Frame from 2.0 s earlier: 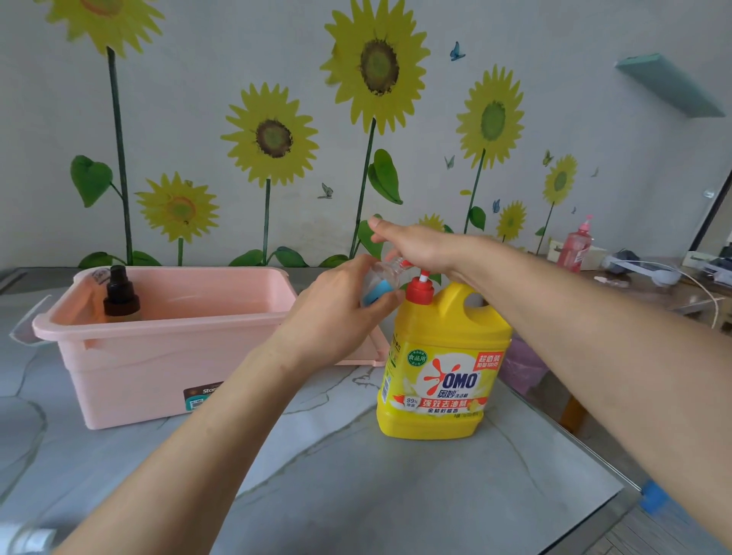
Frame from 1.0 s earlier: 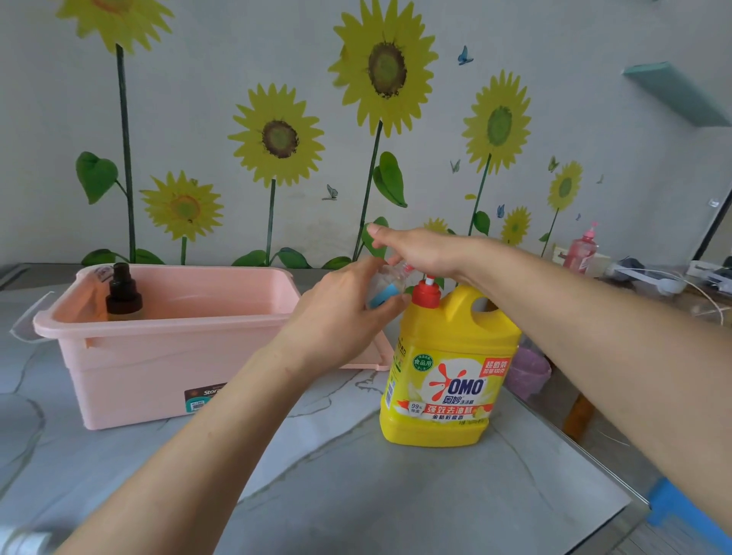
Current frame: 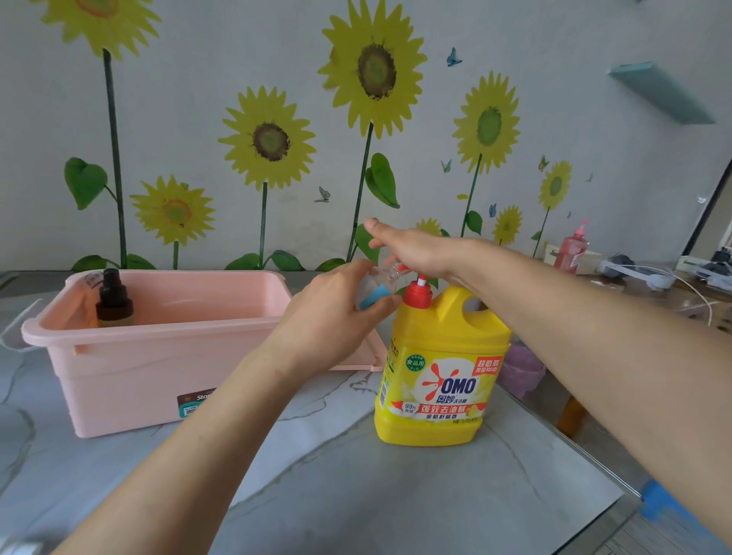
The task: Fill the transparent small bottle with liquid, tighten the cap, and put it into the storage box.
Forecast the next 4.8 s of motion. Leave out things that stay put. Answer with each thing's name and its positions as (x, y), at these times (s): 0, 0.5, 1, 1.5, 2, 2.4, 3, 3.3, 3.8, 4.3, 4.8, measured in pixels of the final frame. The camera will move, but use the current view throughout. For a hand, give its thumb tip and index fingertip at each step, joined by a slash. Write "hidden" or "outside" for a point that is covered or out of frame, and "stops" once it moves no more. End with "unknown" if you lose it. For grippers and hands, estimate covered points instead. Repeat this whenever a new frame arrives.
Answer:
right hand: (366, 220)/(370, 245) (360, 213)/(369, 236) (366, 214)/(368, 241) (364, 221)/(370, 247) (373, 210)/(370, 240) (370, 218)/(369, 251) (368, 216)/(366, 247) (367, 217)/(366, 249) (365, 227)/(366, 258) (366, 221)/(364, 252) (366, 232)/(364, 258)

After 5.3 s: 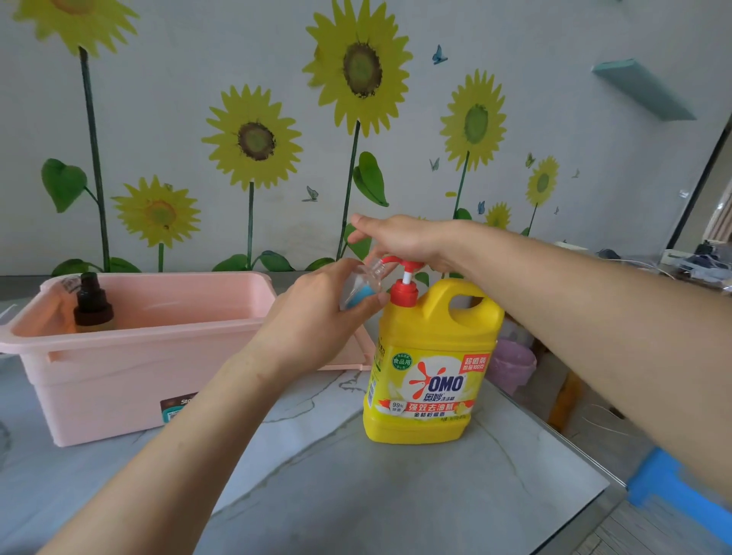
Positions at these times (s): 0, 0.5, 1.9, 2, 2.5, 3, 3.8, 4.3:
right hand: (351, 217)/(351, 244) (350, 226)/(352, 253) (353, 225)/(349, 257) (352, 223)/(349, 256) (355, 225)/(350, 257) (350, 225)/(348, 257) (351, 220)/(346, 253) (355, 227)/(351, 260)

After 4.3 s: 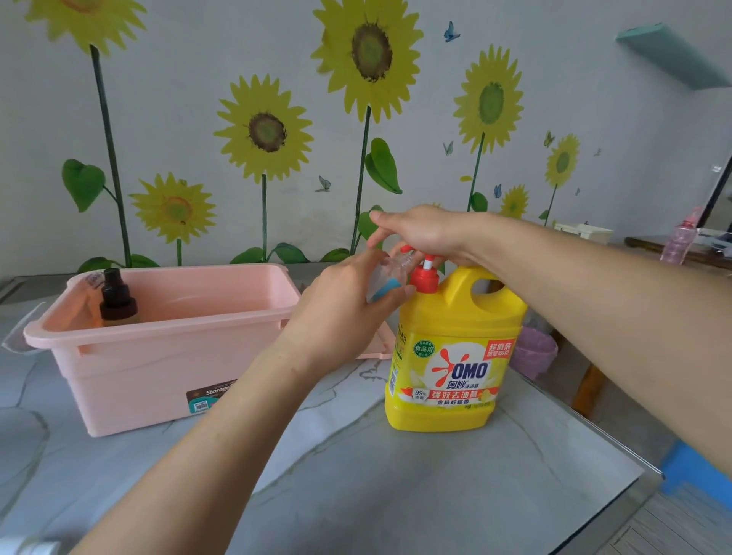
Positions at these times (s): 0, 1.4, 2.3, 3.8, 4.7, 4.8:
left hand: (413, 285)/(394, 263) (412, 274)/(393, 245) (411, 276)/(394, 251) (410, 275)/(394, 255) (411, 276)/(391, 241) (411, 277)/(394, 249)

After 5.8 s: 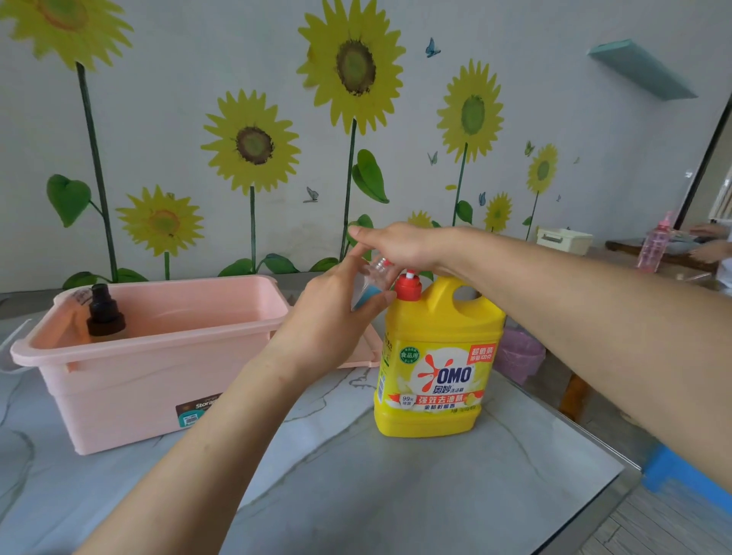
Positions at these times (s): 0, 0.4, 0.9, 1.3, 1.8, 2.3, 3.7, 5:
left hand: (393, 288)/(374, 251) (396, 287)/(377, 257) (396, 286)/(378, 266) (396, 287)/(379, 262) (395, 289)/(377, 270) (395, 287)/(378, 266) (396, 290)/(378, 272) (394, 286)/(377, 249)
right hand: (349, 229)/(349, 264) (352, 222)/(348, 256) (350, 219)/(346, 251) (354, 222)/(349, 256) (350, 217)/(344, 253) (352, 222)/(344, 254) (355, 215)/(346, 249) (355, 223)/(350, 258)

